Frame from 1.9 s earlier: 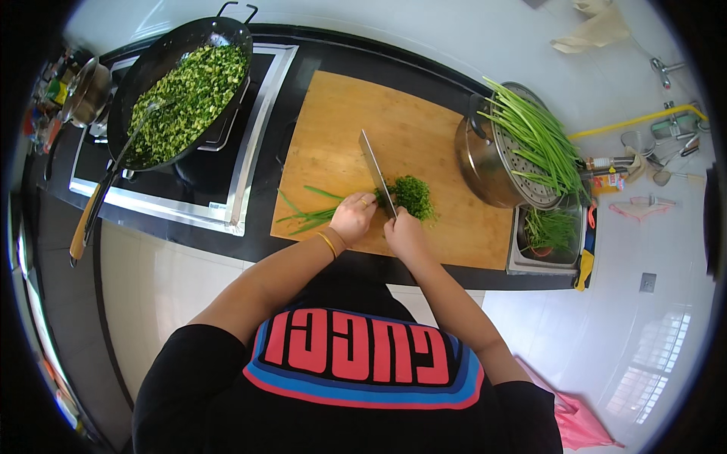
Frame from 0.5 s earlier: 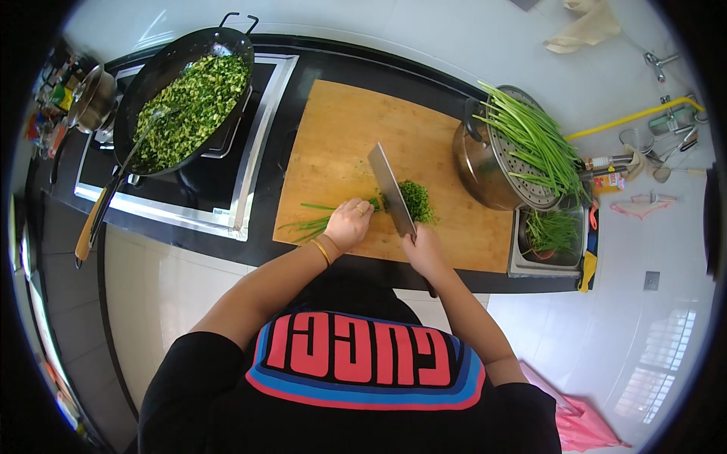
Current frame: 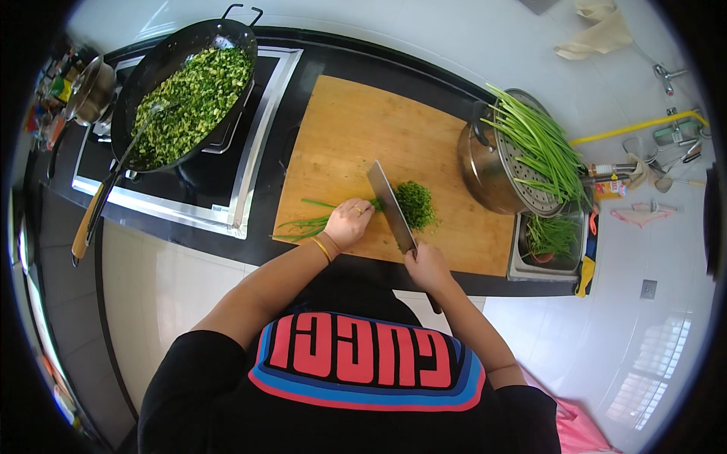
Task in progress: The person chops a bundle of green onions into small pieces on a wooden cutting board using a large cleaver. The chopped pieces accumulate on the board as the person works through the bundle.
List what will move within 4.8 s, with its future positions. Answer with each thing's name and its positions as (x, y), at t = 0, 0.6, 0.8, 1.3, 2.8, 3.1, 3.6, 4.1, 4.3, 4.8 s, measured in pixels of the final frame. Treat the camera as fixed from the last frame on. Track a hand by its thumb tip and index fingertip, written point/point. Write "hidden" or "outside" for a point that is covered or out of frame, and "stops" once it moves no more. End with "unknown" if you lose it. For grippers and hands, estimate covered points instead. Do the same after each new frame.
large steel cleaver: (393, 209) (394, 202) (391, 207) (386, 183) (384, 203) (375, 183) (382, 201) (380, 194) (376, 194) (392, 190)
right hand: (408, 250)/(414, 254) (408, 244)/(413, 247) (407, 249)/(412, 253) (396, 223)/(401, 225) (399, 244)/(405, 246) (387, 225)/(393, 228) (394, 242)/(401, 244) (394, 236)/(399, 238) (389, 236)/(395, 239) (399, 228)/(401, 230)

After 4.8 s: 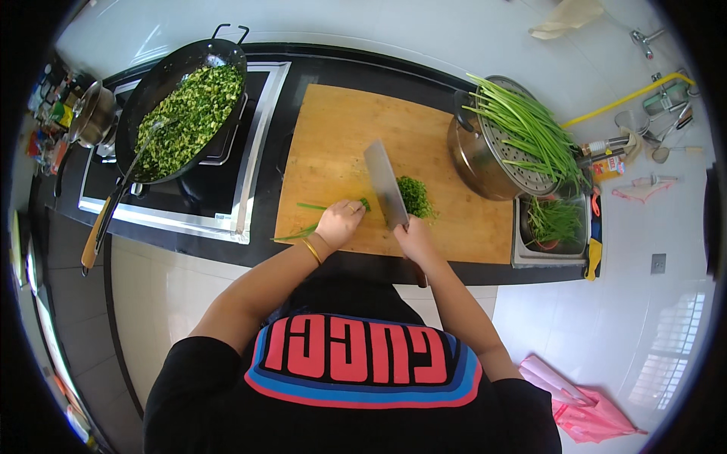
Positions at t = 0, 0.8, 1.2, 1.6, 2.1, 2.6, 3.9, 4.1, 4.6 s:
large steel cleaver: (387, 188) (385, 200) (387, 183) (386, 201) (377, 177) (389, 202) (370, 180) (383, 178) (368, 185)
right hand: (398, 225)/(400, 226) (402, 238)/(407, 239) (398, 224)/(403, 226) (405, 241)/(411, 242) (390, 220)/(395, 222) (405, 244)/(411, 245) (388, 221)/(393, 223) (396, 218)/(400, 221) (385, 224)/(390, 226)

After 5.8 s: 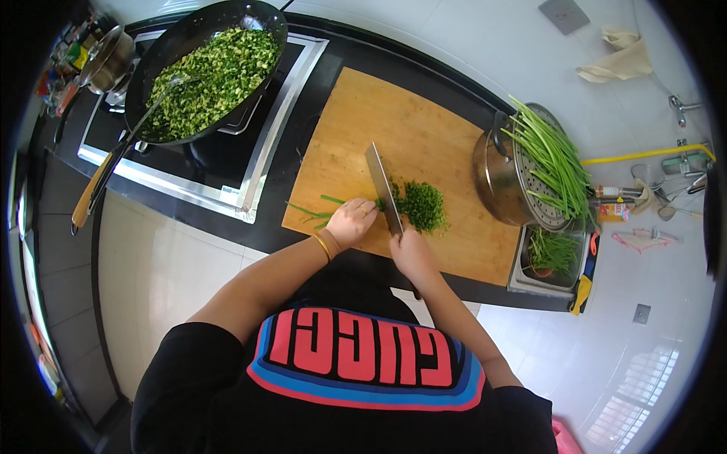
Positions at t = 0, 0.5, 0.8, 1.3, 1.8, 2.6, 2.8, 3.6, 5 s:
large steel cleaver: (385, 192) (388, 200) (379, 176) (403, 191) (391, 203) (388, 200) (380, 184) (382, 193) (380, 192)
bundle of green onions: (340, 212) (339, 211) (339, 211) (354, 206) stops
right hand: (395, 237)/(401, 238) (402, 244)/(408, 247) (391, 218)/(396, 220) (411, 237)/(414, 240) (404, 247)/(410, 248) (402, 243)/(407, 245) (390, 229)/(396, 231) (393, 239)/(400, 242) (392, 239)/(397, 242)

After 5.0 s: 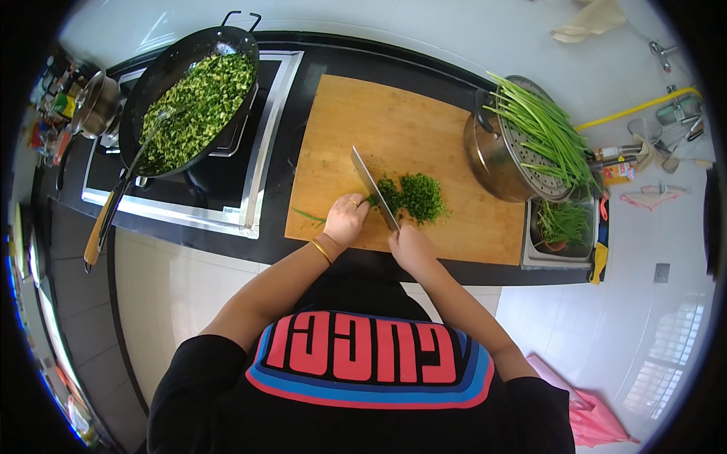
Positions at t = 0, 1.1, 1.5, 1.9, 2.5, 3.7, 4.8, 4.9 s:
large steel cleaver: (376, 191) (380, 198) (381, 181) (380, 201) (383, 194) (368, 191) (409, 196) (409, 198)
bundle of green onions: (348, 209) (344, 211) (346, 209) (348, 209) (352, 208) (352, 208) (365, 204) (366, 204)
left hand: (365, 210)/(366, 206) (360, 218)/(364, 208) (361, 217)/(366, 208) (362, 219)/(366, 211) (358, 216)/(357, 201) (323, 208)/(318, 208) (366, 191)/(365, 184) (366, 190)/(365, 186)
right hand: (394, 235)/(400, 237) (402, 240)/(408, 240) (394, 223)/(398, 222) (400, 241)/(408, 242) (402, 240)/(408, 241) (390, 237)/(395, 240) (420, 244)/(424, 247) (420, 246)/(425, 249)

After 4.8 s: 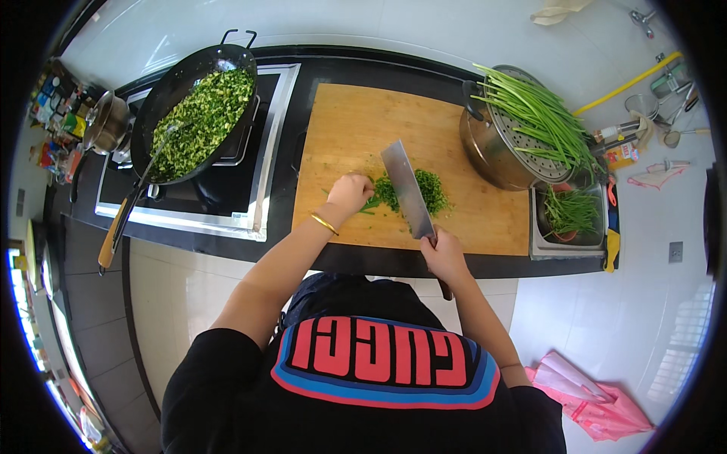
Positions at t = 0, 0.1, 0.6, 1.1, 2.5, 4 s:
large steel cleaver: (409, 192) (410, 194) (406, 195) (394, 204) (392, 204) (379, 187)
left hand: (369, 191)/(367, 185) (368, 190)/(367, 187) (362, 195)/(359, 189) (367, 208)/(368, 204) stops
right hand: (423, 239)/(428, 242) (424, 241)/(429, 244) (422, 241)/(427, 245) (416, 242)/(422, 244) (416, 242)/(422, 244) (396, 229)/(402, 231)

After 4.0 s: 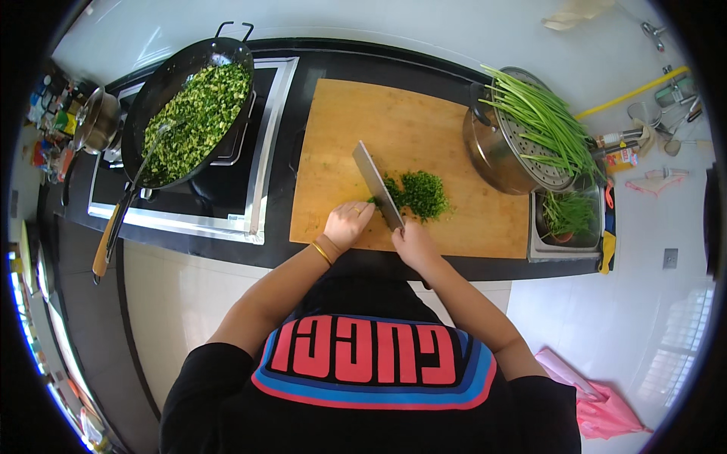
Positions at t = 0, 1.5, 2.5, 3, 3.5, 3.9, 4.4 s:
large steel cleaver: (379, 188) (393, 200) (380, 188) (376, 195) (383, 204) (378, 193) (374, 188)
left hand: (367, 215)/(372, 206) (366, 211)/(368, 210) (361, 208)/(365, 204) (363, 207)/(360, 209) (361, 206)/(357, 208) (359, 205)/(355, 205) (359, 206)/(352, 201)
right hand: (396, 231)/(402, 233) (413, 244)/(419, 246) (399, 227)/(405, 232) (397, 237)/(404, 240) (405, 241)/(411, 243) (401, 232)/(407, 236) (396, 228)/(400, 230)

